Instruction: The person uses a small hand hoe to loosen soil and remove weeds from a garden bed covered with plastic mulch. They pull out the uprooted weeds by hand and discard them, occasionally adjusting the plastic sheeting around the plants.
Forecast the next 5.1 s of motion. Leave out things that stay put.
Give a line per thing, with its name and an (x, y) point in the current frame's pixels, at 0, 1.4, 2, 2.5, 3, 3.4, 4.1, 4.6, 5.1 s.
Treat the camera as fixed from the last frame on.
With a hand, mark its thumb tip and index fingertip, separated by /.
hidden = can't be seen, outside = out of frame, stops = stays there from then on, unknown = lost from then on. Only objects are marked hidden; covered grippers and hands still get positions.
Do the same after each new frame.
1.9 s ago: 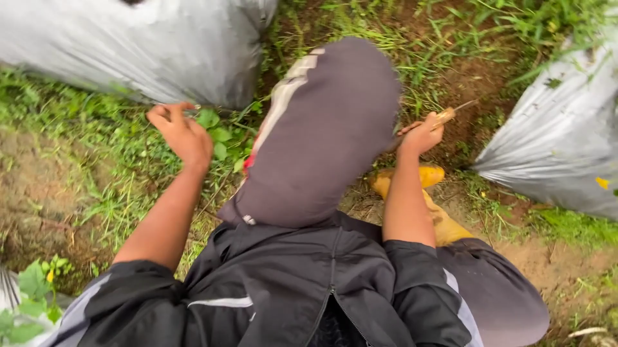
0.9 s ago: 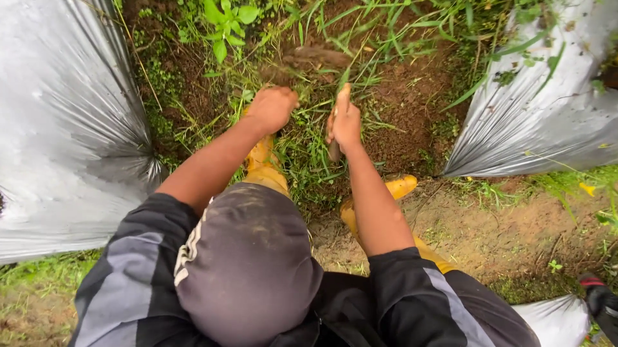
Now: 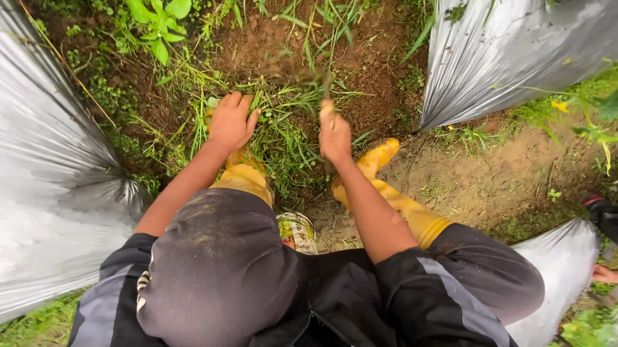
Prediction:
small hand hoe with wooden handle: (326, 104) (359, 99) (456, 75) (444, 39) (516, 8) (452, 21) (452, 24) (450, 69) (481, 48)
left hand: (259, 111)/(252, 98) outside outside outside outside outside outside outside outside
right hand: (328, 107)/(319, 128) (354, 99)/(331, 107) (457, 77)/(444, 112) (427, 57)/(426, 62) (490, 24)/(480, 28) (435, 44)/(437, 47) (436, 40)/(430, 46) (436, 77)/(430, 80) (464, 58)/(453, 67)

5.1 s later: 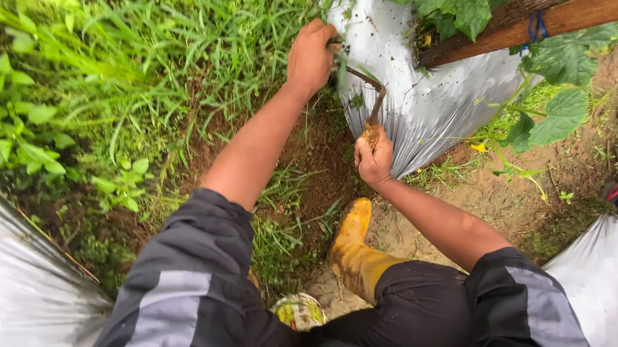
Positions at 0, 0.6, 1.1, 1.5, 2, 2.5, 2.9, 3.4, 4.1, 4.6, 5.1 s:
small hand hoe with wooden handle: (372, 123) (383, 69) (380, 72) (378, 72) (388, 75) (388, 76) (387, 75) (385, 77) (383, 78) (388, 76) (356, 73)
left hand: (319, 49)/(335, 42) (320, 55)/(320, 51) (317, 45)/(322, 57) (277, 15)/(284, 13) (355, 5)/outside outside outside (333, 26)/(339, 28) outside (334, 85)/(338, 61) (276, 42)/(276, 46)
right hand: (361, 136)/(358, 143) (371, 91)/(367, 92) (372, 95)/(366, 96) (370, 92)/(364, 95) (375, 93)/(368, 94) (375, 94)/(368, 98) (373, 95)/(367, 98) (371, 95)/(365, 99) (370, 97)/(366, 100) (374, 95)/(366, 101) (347, 93)/(344, 91)

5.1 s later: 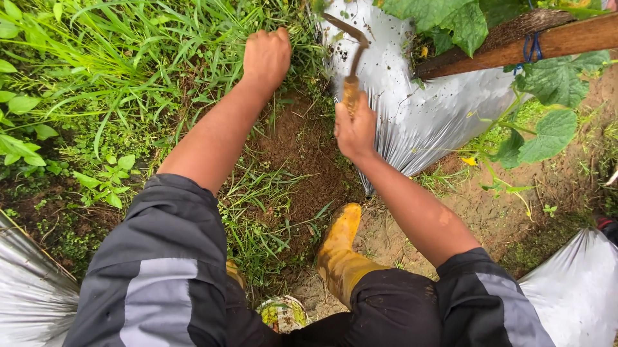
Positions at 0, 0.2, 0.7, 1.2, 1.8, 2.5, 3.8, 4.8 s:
small hand hoe with wooden handle: (351, 83) (323, 75) (311, 83) (325, 67) (339, 74) (334, 68) (324, 78) (359, 88)
left hand: (272, 46)/(272, 50) (277, 54)/(276, 48) (280, 61)/(275, 48) (274, 62)/(274, 54) (270, 61)/(273, 55) (268, 66)/(268, 61) (253, 63)/(265, 57) (243, 76)/(233, 64)
right hand: (341, 103)/(337, 100) (314, 93)/(317, 92) (308, 103)/(313, 105) (318, 85)/(318, 93) (322, 85)/(325, 88) (323, 85)/(323, 92) (314, 94)/(312, 108) (349, 100)/(343, 107)

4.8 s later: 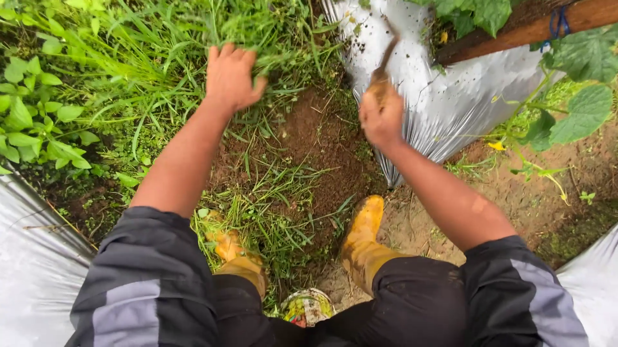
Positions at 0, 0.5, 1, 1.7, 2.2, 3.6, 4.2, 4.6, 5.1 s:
small hand hoe with wooden handle: (380, 77) (352, 90) (355, 80) (350, 75) (353, 91) (318, 110) (320, 123) (312, 92) (314, 74)
handful of grass and leafy weeds: hidden (308, 49) (311, 50) (303, 57) (279, 62) (247, 94) (240, 129) (236, 161) (238, 165)
left hand: (264, 73)/(255, 63) (298, 61)/(300, 55) (283, 75)/(298, 45) (282, 74)/(291, 60) (283, 77)/(269, 70) (234, 102)/(244, 97) (231, 147)/(229, 140) (227, 175)/(222, 157) (213, 183)/(223, 163)
right hand: (369, 89)/(364, 97) (349, 107)/(348, 117) (348, 94)/(343, 101) (346, 89)/(339, 109) (350, 103)/(343, 125) (318, 114)/(290, 129) (314, 129)/(297, 145) (306, 98)/(285, 112) (308, 80)/(295, 99)

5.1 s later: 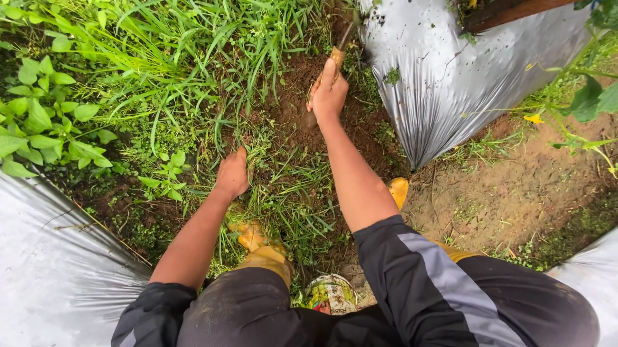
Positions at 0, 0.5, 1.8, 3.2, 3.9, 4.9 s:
small hand hoe with wooden handle: (337, 55) (347, 70) (342, 151) stops
clump of long grass with roots: hidden hidden outside outside (290, 94) (286, 160)
left hand: (236, 175)/(244, 155) (253, 170)/(243, 152) (341, 23)/(330, 27) (306, 39)/(305, 21) (272, 168)/(274, 167) (307, 85)/(314, 74)
right hand: (331, 62)/(317, 83) (338, 77)/(332, 96) (334, 155)/(328, 181) (336, 152)/(329, 175) (337, 154)/(328, 171) (334, 156)/(330, 177)

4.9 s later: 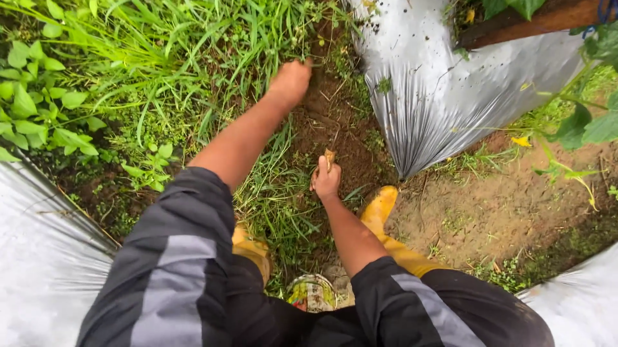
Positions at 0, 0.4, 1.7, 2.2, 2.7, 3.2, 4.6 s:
small hand hoe with wooden handle: (329, 155) (329, 156) (330, 61) (317, 59) (315, 75) (311, 69) (281, 161)
left hand: (297, 83)/(305, 72) (323, 54)/(325, 27) (288, 9)/(291, 2) (278, 16)/(280, 14) (271, 32)/(263, 17) (263, 59)/(262, 47) (256, 146)/(256, 146)
right hand: (321, 156)/(316, 177) (320, 158)/(315, 182) (322, 69)/(311, 81) (311, 66)/(301, 90) (311, 83)/(295, 102) (308, 75)/(292, 97) (277, 163)/(277, 196)

